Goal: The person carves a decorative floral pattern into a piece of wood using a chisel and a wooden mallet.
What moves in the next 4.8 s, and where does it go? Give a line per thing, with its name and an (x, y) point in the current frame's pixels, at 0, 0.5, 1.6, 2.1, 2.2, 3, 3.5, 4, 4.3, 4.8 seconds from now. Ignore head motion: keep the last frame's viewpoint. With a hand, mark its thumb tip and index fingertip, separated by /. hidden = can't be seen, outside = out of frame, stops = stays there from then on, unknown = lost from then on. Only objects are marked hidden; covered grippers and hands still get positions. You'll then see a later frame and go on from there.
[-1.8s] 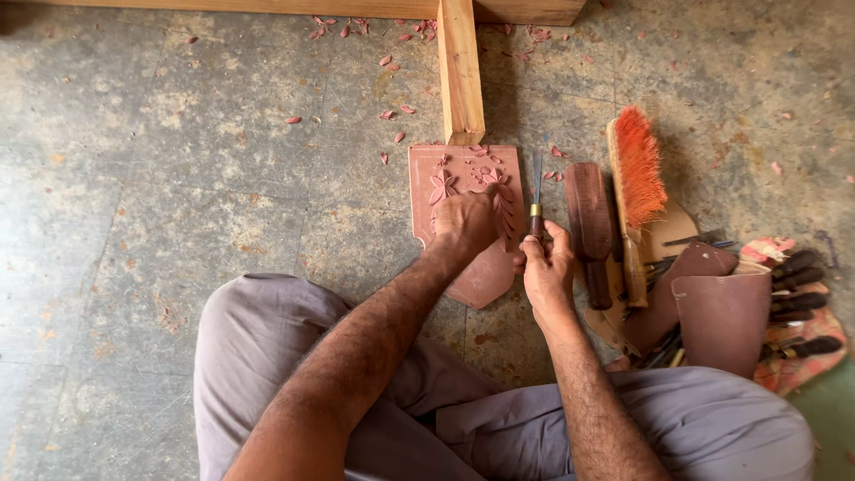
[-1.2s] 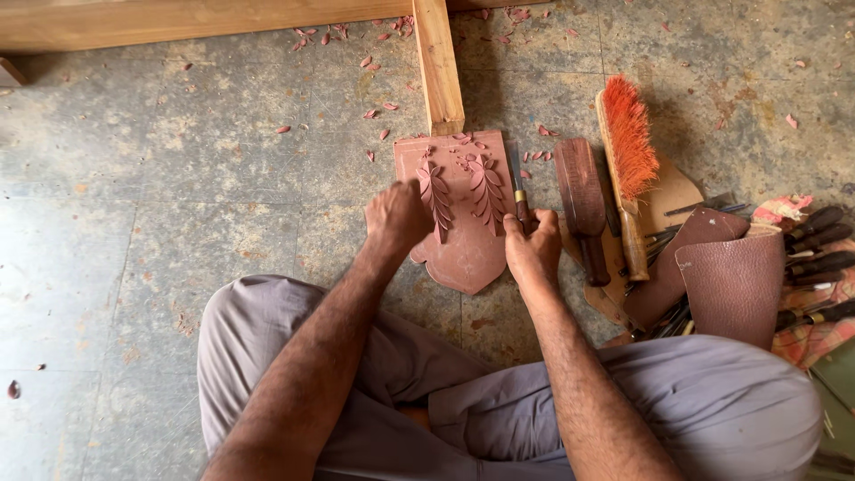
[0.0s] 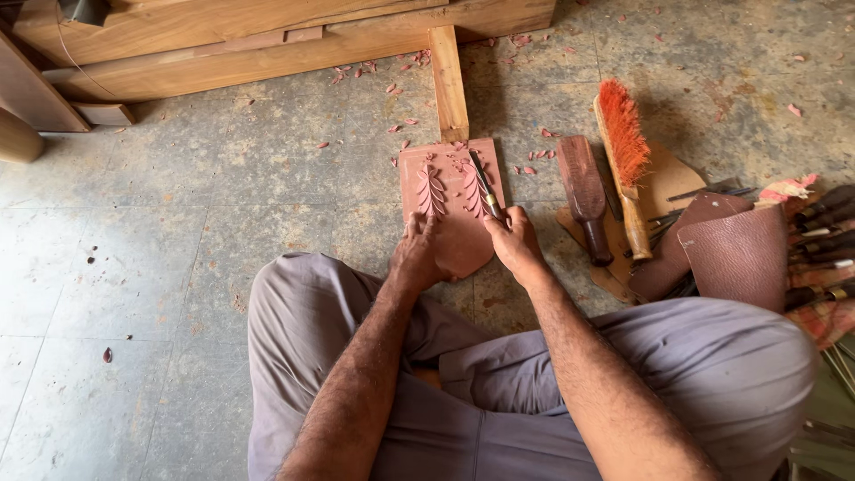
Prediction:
dark-handled carving chisel: (489, 198) (426, 228) (336, 208) (334, 204) (328, 205) (333, 212) (372, 214) (424, 219) (488, 198) (475, 189)
wooden brush with orange bristles: (624, 160) (624, 160) (447, 197) (407, 212) (354, 234) (453, 204) (637, 160) (616, 158) stops
reddish carved wooden plaque: (452, 206) (420, 201) stops
left hand: (453, 286)/(429, 214) (431, 219)/(439, 229) (332, 187)/(351, 196) (329, 184)/(349, 192) (326, 185)/(344, 193) (329, 189)/(349, 197) (370, 189)/(387, 212) (419, 199)/(433, 218) (445, 206)/(438, 183) (452, 214)/(438, 184)
right hand: (488, 220)/(497, 220) (429, 263)/(432, 244) (494, 253)/(495, 250) (430, 269)/(430, 270) (405, 285)/(409, 289) (468, 254)/(476, 261) (623, 204)/(646, 199) (428, 249)/(431, 244) (481, 218)/(485, 219) (464, 203)/(466, 206)

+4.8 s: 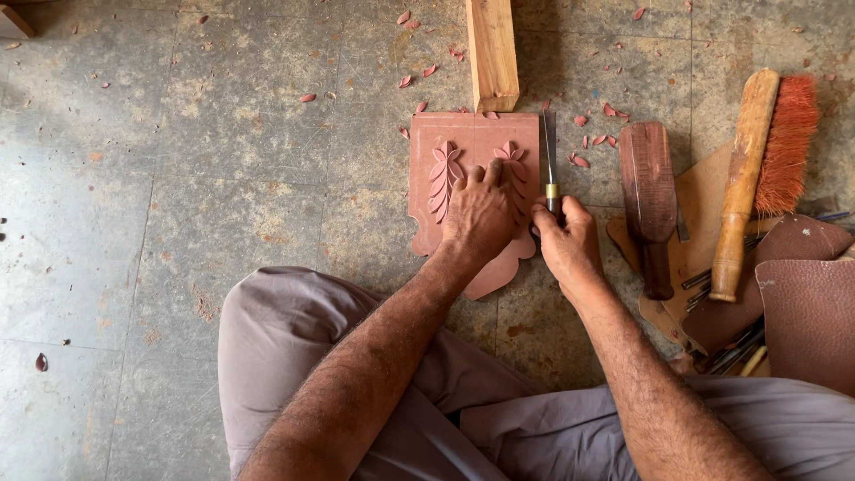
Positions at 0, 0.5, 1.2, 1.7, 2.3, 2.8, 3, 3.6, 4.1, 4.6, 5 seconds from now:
dark-handled carving chisel: (552, 191) (540, 189) (539, 191) (517, 225) (545, 230) (537, 232) (538, 231) (534, 230) (527, 228) stops
left hand: (514, 217)/(498, 175) (508, 205)/(496, 171) (504, 208)/(490, 163) (524, 203)/(517, 226) (529, 208)/(469, 144) (524, 213)/(465, 144) (525, 211)/(463, 144) (523, 208)/(461, 144) (524, 204)/(466, 143) (518, 199)/(466, 145) (512, 196)/(463, 146)
right hand: (535, 209)/(535, 211) (526, 211)/(531, 223) (528, 214)/(527, 219) (513, 254)/(515, 231) (543, 241)/(544, 217) (537, 242)/(535, 220) (535, 243)/(535, 220) (534, 241)/(534, 220) (525, 243)/(529, 220) (522, 241)/(529, 218) (518, 247)/(526, 233)

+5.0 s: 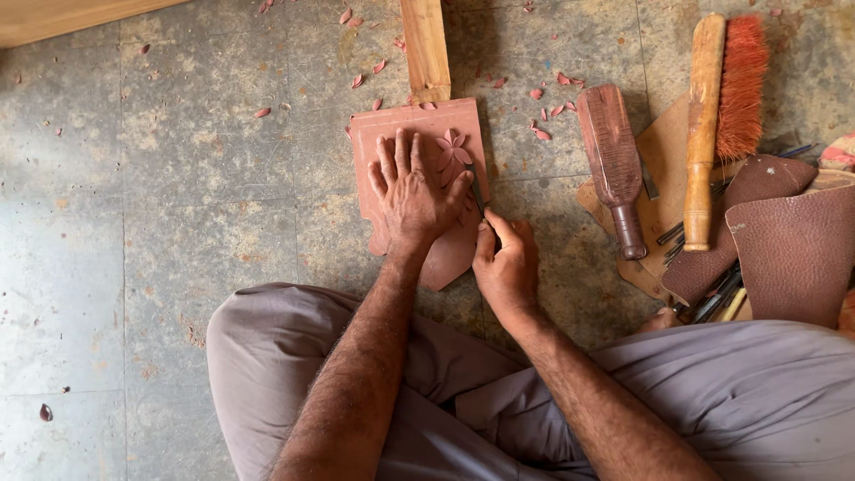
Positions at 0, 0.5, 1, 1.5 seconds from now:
dark-handled carving chisel: (482, 211) (483, 195) (502, 208) (499, 209)
left hand: (469, 178)/(412, 136) (458, 175)/(411, 133) (465, 219)/(458, 174) (479, 217)/(477, 173)
right hand: (482, 229)/(488, 213) (483, 201)/(486, 190) (503, 216)/(506, 202) (502, 218)/(503, 203)

